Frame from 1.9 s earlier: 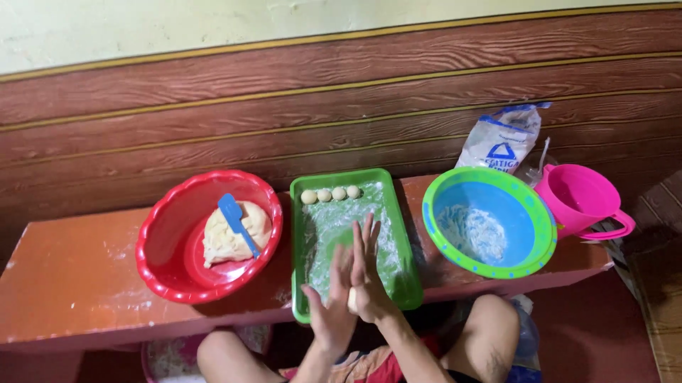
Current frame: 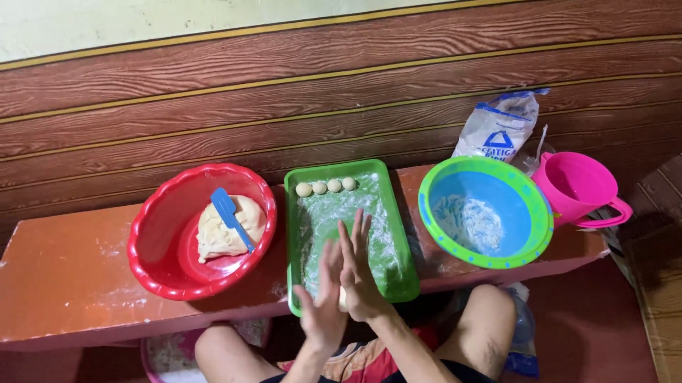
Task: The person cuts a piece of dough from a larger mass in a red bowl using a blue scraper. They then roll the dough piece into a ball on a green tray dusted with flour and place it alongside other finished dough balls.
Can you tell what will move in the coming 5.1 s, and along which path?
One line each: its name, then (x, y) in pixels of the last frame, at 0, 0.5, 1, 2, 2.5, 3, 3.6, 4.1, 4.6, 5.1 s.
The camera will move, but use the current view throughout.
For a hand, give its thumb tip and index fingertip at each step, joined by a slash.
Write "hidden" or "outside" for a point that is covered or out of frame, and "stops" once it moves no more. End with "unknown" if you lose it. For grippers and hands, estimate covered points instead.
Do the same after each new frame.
small piece of dough: (343, 299) (340, 295) (337, 291) hidden hidden (320, 295) (339, 272) (345, 281) (349, 280) (341, 283)
left hand: (299, 288)/(328, 241) (283, 276)/(308, 230) (302, 283)/(315, 238) (300, 272)/(315, 221) (288, 268)/(296, 222) (284, 265)/(297, 218) (311, 268)/(334, 220) (307, 305)/(325, 233) (309, 298)/(326, 236) (302, 265)/(309, 219)
right hand: (345, 282)/(341, 226) (322, 320)/(316, 255) (345, 263)/(346, 214) (348, 276)/(345, 225) (342, 269)/(338, 222) (335, 306)/(328, 247) (361, 260)/(348, 217) (358, 244)/(352, 200) (358, 254)/(344, 210) (349, 293)/(335, 239)

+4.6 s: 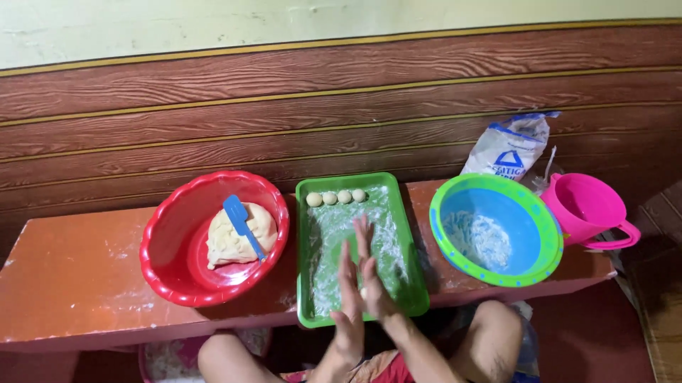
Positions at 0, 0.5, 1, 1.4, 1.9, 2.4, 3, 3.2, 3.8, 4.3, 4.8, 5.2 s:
small piece of dough: (363, 293) (355, 295) (347, 297) (341, 299) (347, 296) hidden hidden hidden (337, 298) (335, 261) (350, 266) (344, 262)
left hand: (326, 310)/(341, 248) (316, 276)/(322, 231) (313, 281)/(330, 233) (314, 291)/(323, 240) (316, 308)/(323, 250) (332, 317)/(336, 255) (298, 280)/(315, 229) (334, 312)/(356, 246) (307, 278)/(332, 236) (331, 250)/(332, 240) (346, 247)/(358, 252) (352, 251)/(363, 249)
right hand: (373, 267)/(357, 223) (364, 306)/(348, 251) (363, 293)/(354, 241) (361, 290)/(347, 243) (362, 275)/(352, 231) (366, 262)/(364, 221) (356, 313)/(337, 254) (378, 260)/(370, 215) (352, 302)/(351, 246) (345, 270)/(339, 259) (348, 283)/(342, 282) (350, 260)/(347, 284)

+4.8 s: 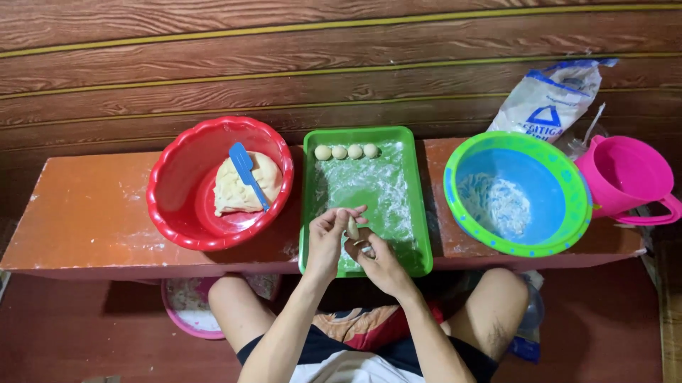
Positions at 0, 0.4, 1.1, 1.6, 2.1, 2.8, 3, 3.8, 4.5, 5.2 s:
small piece of dough: (352, 227) (347, 222) (338, 213) (345, 217) (351, 222) (355, 216) (361, 224) (309, 185) (352, 212) (352, 211)
left hand: (349, 207)/(362, 213) (354, 211)/(367, 210) (333, 197)/(351, 208) (350, 208)/(351, 200) (345, 198)/(348, 188) (355, 208)/(355, 179) (352, 203)/(367, 185) (307, 175)/(314, 163) (342, 196)/(352, 181) (348, 206)/(362, 188)
right hand: (349, 243)/(343, 241) (353, 220)/(348, 244) (344, 227)/(336, 216) (356, 228)/(363, 223) (348, 242)/(340, 233) (355, 228)/(345, 222) (360, 213)/(358, 205) (370, 197)/(372, 188) (344, 213)/(347, 242) (353, 214)/(348, 234)

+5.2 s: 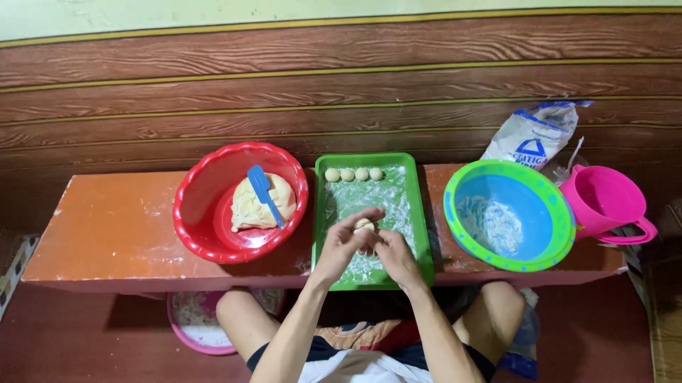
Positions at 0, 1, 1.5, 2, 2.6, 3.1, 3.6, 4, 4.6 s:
small piece of dough: (364, 227) hidden hidden hidden hidden hidden (350, 259) (351, 263) (353, 270)
left hand: (362, 222)/(374, 206) (328, 219)/(341, 185) (322, 235)/(337, 200) (313, 230)/(342, 196) (322, 226)/(345, 199) (330, 234)/(358, 208) (306, 233)/(342, 200) (301, 231)/(331, 195) (302, 244)/(349, 217)
right hand: (365, 230)/(359, 247) (363, 233)/(362, 198) (367, 247)/(366, 201) (357, 256)/(355, 205) (349, 246)/(357, 202) (368, 230)/(368, 185) (355, 240)/(356, 195) (351, 247)/(354, 196) (331, 254)/(335, 199)

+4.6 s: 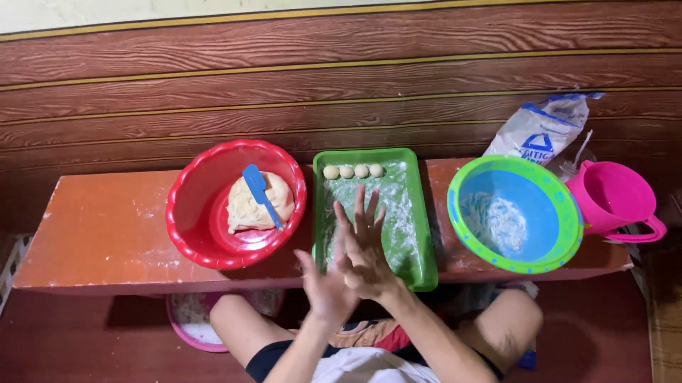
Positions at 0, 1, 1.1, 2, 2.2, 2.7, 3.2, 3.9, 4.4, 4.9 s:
small piece of dough: (352, 280) (346, 261) (346, 259) (341, 263) (340, 263) hidden hidden hidden hidden (338, 267)
left hand: (298, 252)/(346, 220) (315, 245)/(355, 214) (289, 237)/(335, 198) (309, 244)/(342, 210) (292, 231)/(331, 194) (306, 281)/(320, 227) (285, 234)/(327, 194) (325, 247)/(360, 218) (295, 235)/(339, 196) (293, 230)/(327, 192)
right hand: (329, 266)/(331, 207) (330, 254)/(328, 196) (337, 251)/(334, 194) (323, 280)/(321, 225) (336, 268)/(334, 211) (333, 267)/(343, 203) (341, 258)/(343, 202) (335, 245)/(341, 199) (346, 250)/(349, 197) (336, 280)/(335, 220)

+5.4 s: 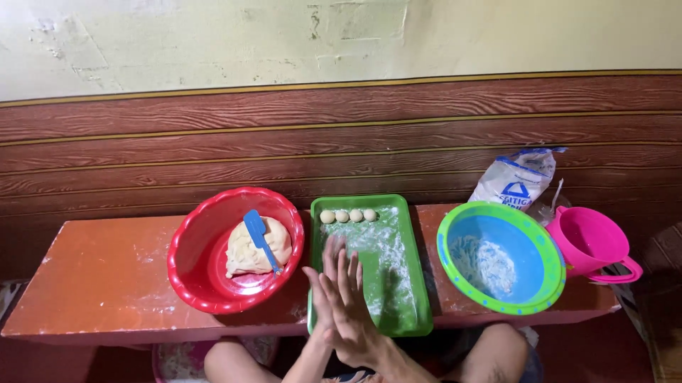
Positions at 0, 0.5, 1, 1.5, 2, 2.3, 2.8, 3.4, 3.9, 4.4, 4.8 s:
small piece of dough: hidden hidden hidden (344, 299) hidden hidden hidden hidden hidden hidden (333, 307)
left hand: (302, 274)/(330, 237) (310, 278)/(345, 245) (309, 280)/(346, 247) (297, 270)/(328, 235) (313, 282)/(342, 249) (296, 274)/(328, 234) (305, 286)/(352, 253) (313, 285)/(359, 256) (305, 246)/(361, 226) (319, 270)/(323, 300) (327, 281)/(331, 289)
right hand: (330, 328)/(328, 268) (338, 306)/(338, 249) (348, 285)/(350, 232) (342, 302)/(342, 251) (330, 325)/(328, 265) (332, 327)/(328, 266) (337, 308)/(340, 251) (327, 305)/(345, 253) (324, 322)/(316, 257) (506, 246)/(497, 233) (479, 274)/(467, 249)

